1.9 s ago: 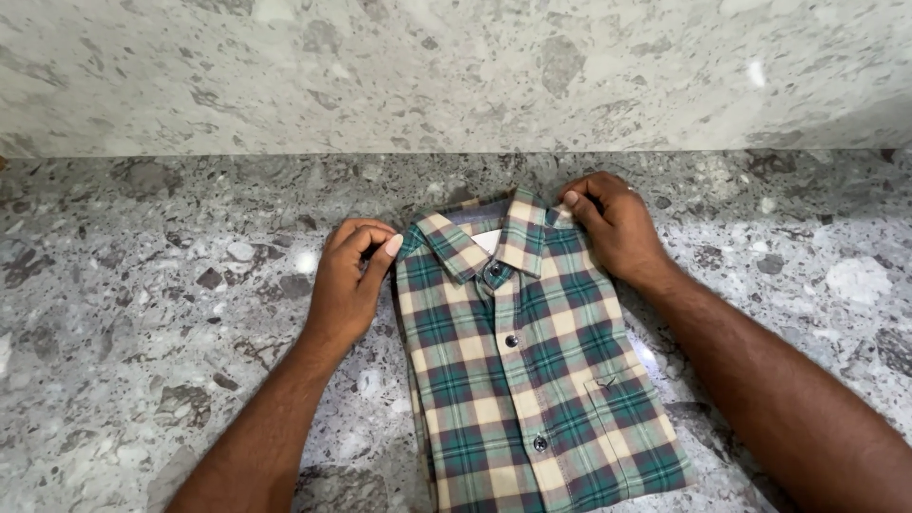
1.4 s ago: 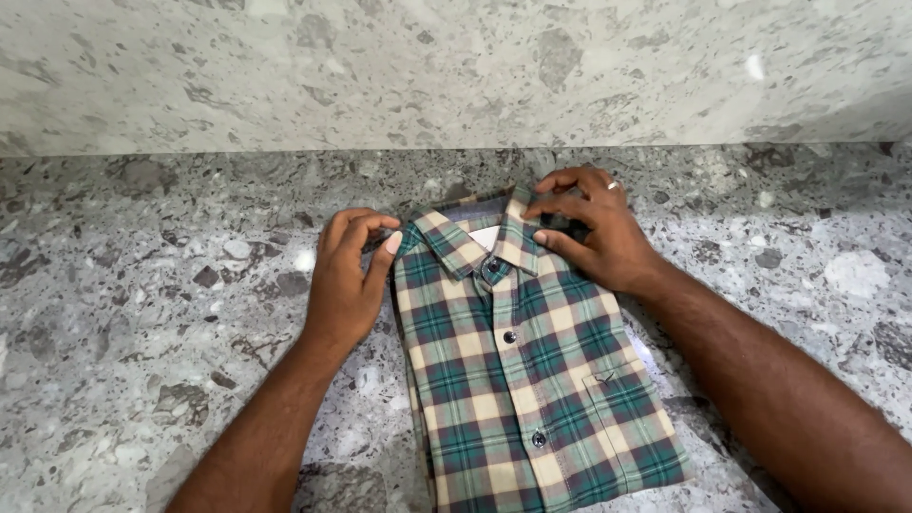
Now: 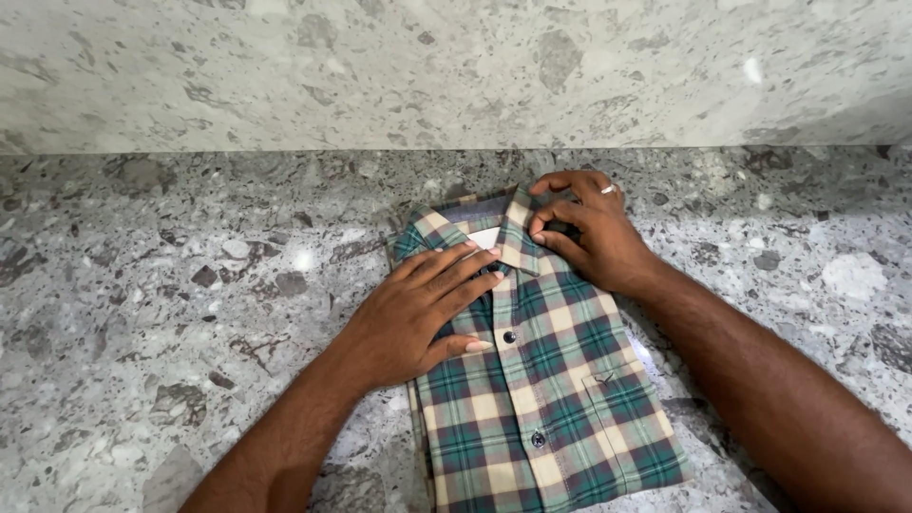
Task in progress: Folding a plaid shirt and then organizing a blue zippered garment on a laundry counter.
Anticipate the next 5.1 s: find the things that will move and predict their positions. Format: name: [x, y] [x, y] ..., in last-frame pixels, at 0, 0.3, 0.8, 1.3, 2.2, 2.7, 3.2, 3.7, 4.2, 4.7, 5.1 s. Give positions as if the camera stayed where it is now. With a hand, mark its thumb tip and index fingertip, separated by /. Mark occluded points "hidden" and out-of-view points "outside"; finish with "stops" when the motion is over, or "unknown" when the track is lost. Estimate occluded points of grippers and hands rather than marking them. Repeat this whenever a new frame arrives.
left hand: [481, 347]/[497, 276] [481, 350]/[497, 276] [482, 352]/[500, 277] [476, 329]/[486, 257] [402, 252]/[396, 244] [397, 226]/[392, 227] [401, 225]/[395, 223] [402, 265]/[388, 290] [383, 252]/[386, 277] [424, 301]/[401, 330] [423, 306]/[406, 314]
right hand: [538, 244]/[538, 232] [547, 221]/[548, 217] [615, 167]/[598, 187] [584, 186]/[586, 180] [574, 199]/[576, 202] [576, 195]/[585, 194] [571, 194]/[581, 190] [571, 198]/[580, 197] [571, 206]/[581, 193] [466, 417]/[454, 379] [469, 452]/[441, 398]

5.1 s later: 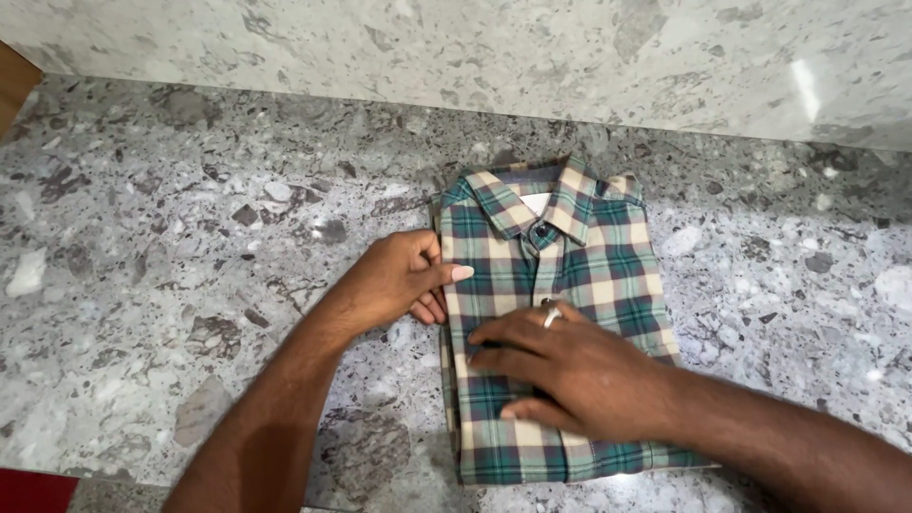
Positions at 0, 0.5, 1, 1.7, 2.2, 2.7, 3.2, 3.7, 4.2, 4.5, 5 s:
left hand: [465, 268]/[445, 275] [463, 268]/[451, 276] [464, 254]/[452, 270] [483, 253]/[448, 256] [463, 224]/[446, 245] [461, 224]/[445, 243] [424, 215]/[421, 216] [480, 245]/[454, 267] [478, 259]/[455, 274] [448, 216]/[450, 249] [454, 219]/[450, 235]
right hand: [504, 415]/[478, 360] outside/[447, 430] [514, 329]/[488, 275] [502, 350]/[481, 317] [495, 341]/[497, 246] [495, 348]/[495, 248] [500, 345]/[499, 250] [504, 323]/[505, 240] [503, 326]/[511, 233] [501, 325]/[511, 234] [510, 391]/[477, 286]

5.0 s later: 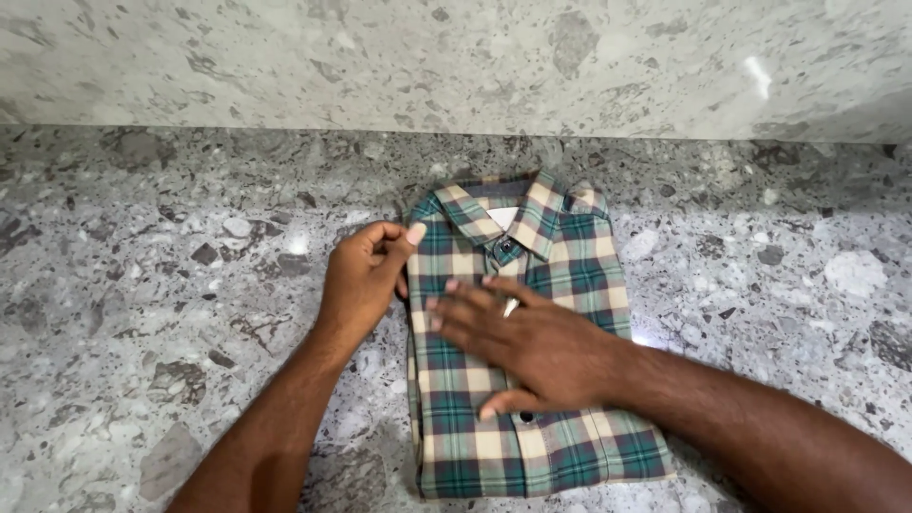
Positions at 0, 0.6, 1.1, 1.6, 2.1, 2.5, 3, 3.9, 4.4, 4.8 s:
left hand: [419, 238]/[417, 254] [419, 233]/[416, 236] [419, 227]/[414, 236] [419, 227]/[413, 233] [421, 229]/[390, 199] [557, 334]/[541, 255] [544, 330]/[545, 262] [491, 272]/[416, 207] [451, 194]/[429, 194] [444, 199]/[431, 186]
right hand: [482, 405]/[444, 302] [489, 470]/[434, 370] outside/[431, 388] outside/[408, 506] [546, 380]/[511, 303] [557, 363]/[547, 279] [548, 319]/[580, 224] [560, 259]/[594, 186] [554, 189]/[563, 183] [565, 193]/[566, 185]

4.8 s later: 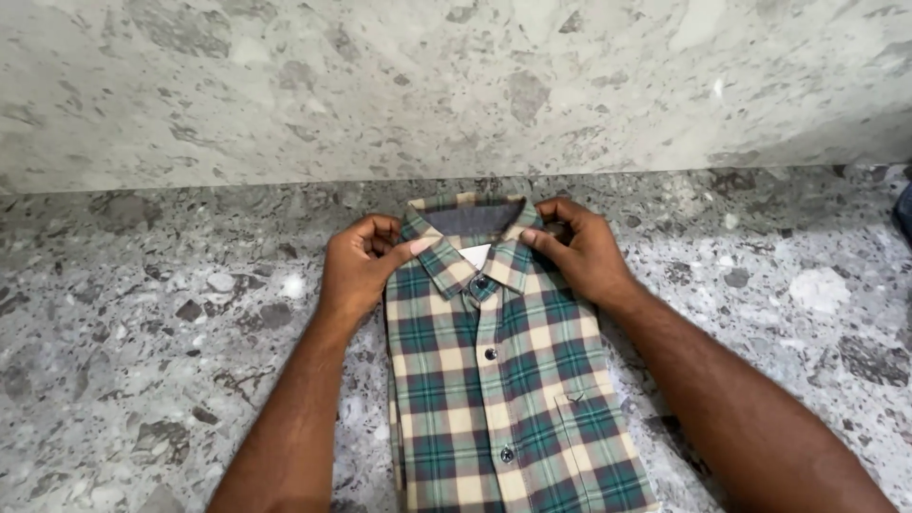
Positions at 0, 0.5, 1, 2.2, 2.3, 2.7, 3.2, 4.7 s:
left hand: [416, 245]/[403, 233] [398, 232]/[408, 231] [401, 240]/[406, 223] [394, 226]/[403, 230] [395, 226]/[406, 231] [385, 225]/[401, 231] [408, 256]/[399, 237] [429, 263]/[393, 246]
right hand: [529, 233]/[531, 225] [535, 220]/[531, 215] [551, 206]/[538, 206] [545, 221]/[540, 210] [544, 219]/[540, 210] [545, 218]/[539, 219] [545, 224]/[545, 213] [495, 299]/[479, 259]

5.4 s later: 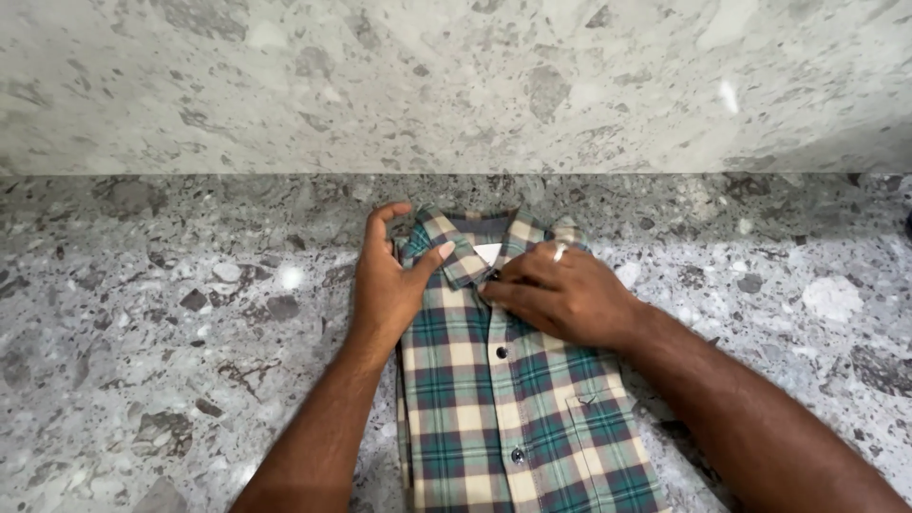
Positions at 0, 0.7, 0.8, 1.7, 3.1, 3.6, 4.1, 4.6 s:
green and cream plaid shirt: [513, 369] [510, 364] [511, 365] [510, 375] [485, 336] [481, 308] [489, 318] [500, 338]
left hand: [446, 248]/[408, 206] [451, 240]/[423, 199] [447, 239]/[426, 203] [447, 243]/[435, 204] [483, 271]/[461, 228] [448, 265]/[448, 234] [468, 276]/[446, 236] [545, 335]/[512, 261]
right hand: [502, 301]/[484, 284] [467, 367]/[441, 328] [470, 404]/[435, 325] outside [602, 449]/[520, 384] [595, 324]/[569, 304] [576, 360]/[554, 317] [566, 339]/[559, 259]

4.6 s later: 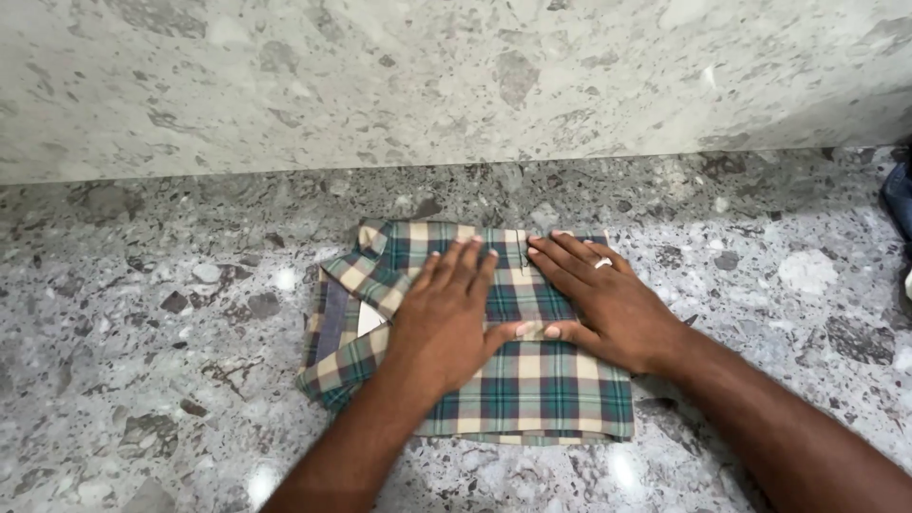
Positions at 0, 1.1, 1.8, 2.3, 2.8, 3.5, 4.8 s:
left hand: [526, 324]/[492, 254] [370, 230]/[352, 237] [359, 228]/[350, 231] [490, 300]/[479, 234] [463, 286]/[427, 233] [460, 289]/[429, 236] [541, 416]/[539, 399]
right hand: [545, 327]/[536, 249] [539, 326]/[538, 247] [538, 327]/[537, 248] [537, 329]/[546, 247] [542, 328]/[565, 239] outside/[476, 390] outside/[482, 430]

